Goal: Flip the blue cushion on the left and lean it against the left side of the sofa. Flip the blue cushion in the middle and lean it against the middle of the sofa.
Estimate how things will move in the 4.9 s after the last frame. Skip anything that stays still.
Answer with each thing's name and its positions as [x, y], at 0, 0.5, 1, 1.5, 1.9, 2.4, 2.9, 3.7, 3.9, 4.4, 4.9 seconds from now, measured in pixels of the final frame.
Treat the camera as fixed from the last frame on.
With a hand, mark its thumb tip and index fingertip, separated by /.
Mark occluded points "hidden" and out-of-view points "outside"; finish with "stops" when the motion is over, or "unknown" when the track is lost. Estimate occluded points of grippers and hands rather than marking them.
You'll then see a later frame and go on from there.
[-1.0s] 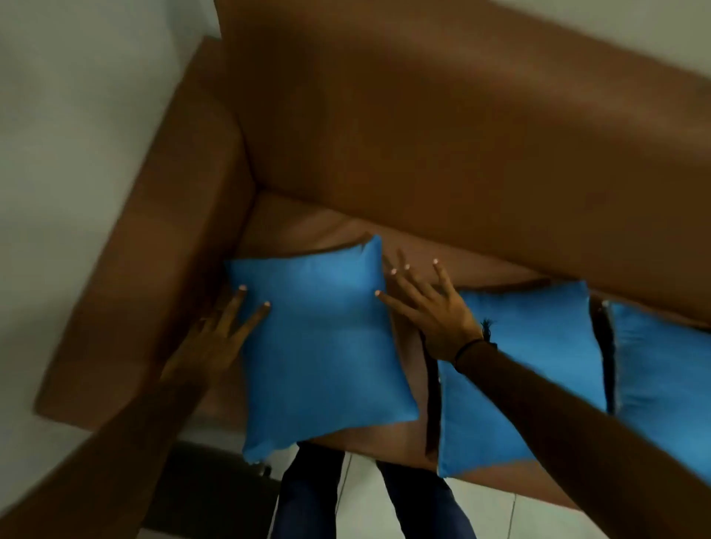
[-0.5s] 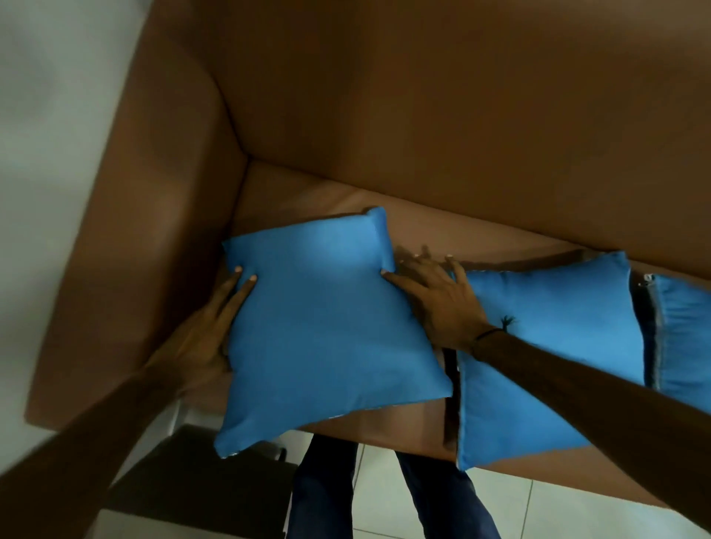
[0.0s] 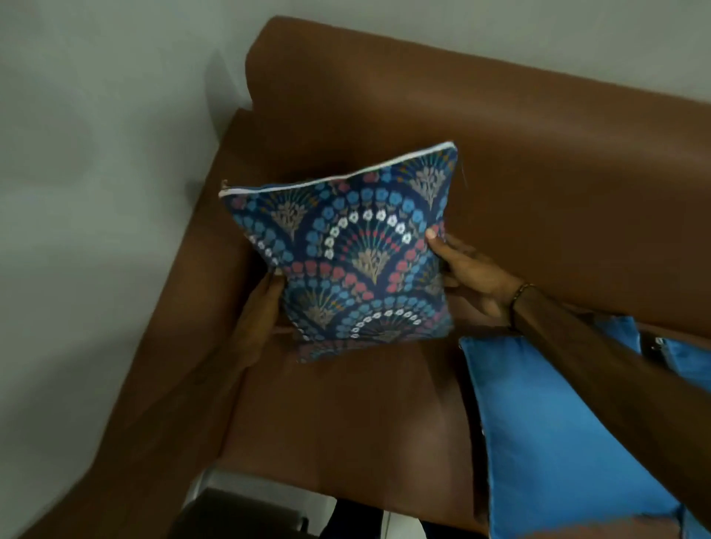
blue cushion with patterned front: [353, 256] [348, 225] [347, 235] [442, 283] stops
blue cushion with patterned front: [561, 433] [561, 433] [561, 433] [602, 451] [648, 493] outside [626, 455] [674, 372] outside [660, 295] [657, 297]
left hand: [291, 274]/[303, 274] [323, 277]/[333, 273] unknown
right hand: [412, 252]/[410, 237] [374, 234]/[401, 196] [407, 289]/[453, 227] [632, 403]/[646, 393] [656, 393]/[644, 398] outside [613, 434]/[634, 392] outside outside outside outside

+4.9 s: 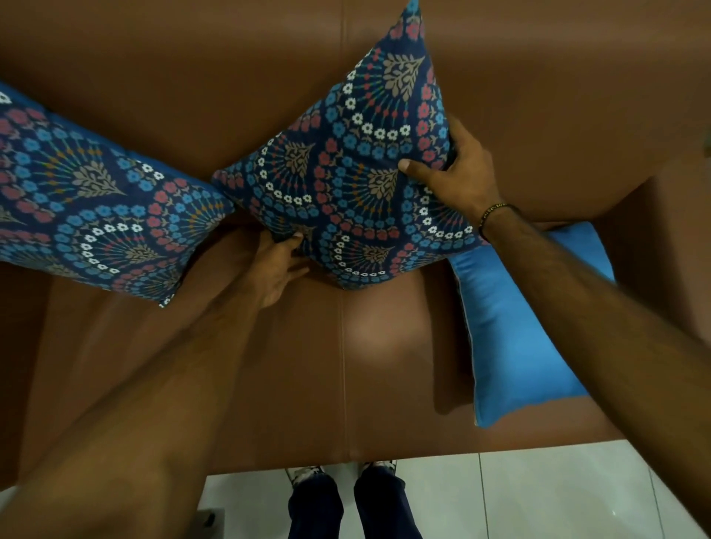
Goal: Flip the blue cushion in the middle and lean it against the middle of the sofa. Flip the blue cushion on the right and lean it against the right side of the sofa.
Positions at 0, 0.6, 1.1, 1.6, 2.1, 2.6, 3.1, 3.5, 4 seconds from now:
blue cushion with patterned front: [528, 328] [528, 328] [555, 325] [583, 353] [543, 399] [556, 363] [607, 227] [613, 176] [629, 183]
left hand: [304, 232]/[287, 224] [397, 314]/[386, 303] [527, 303]/[490, 313] [522, 378]/[520, 349] [537, 394]/[472, 367] [513, 382]/[485, 367] [539, 282]/[508, 265] [538, 243]/[530, 233] [540, 261]/[524, 266]
right hand: [399, 162]/[430, 114] [508, 264]/[564, 208] [599, 289]/[598, 298] outside/[648, 337] [591, 386]/[582, 368] [640, 369]/[629, 355] outside/[710, 198] outside outside

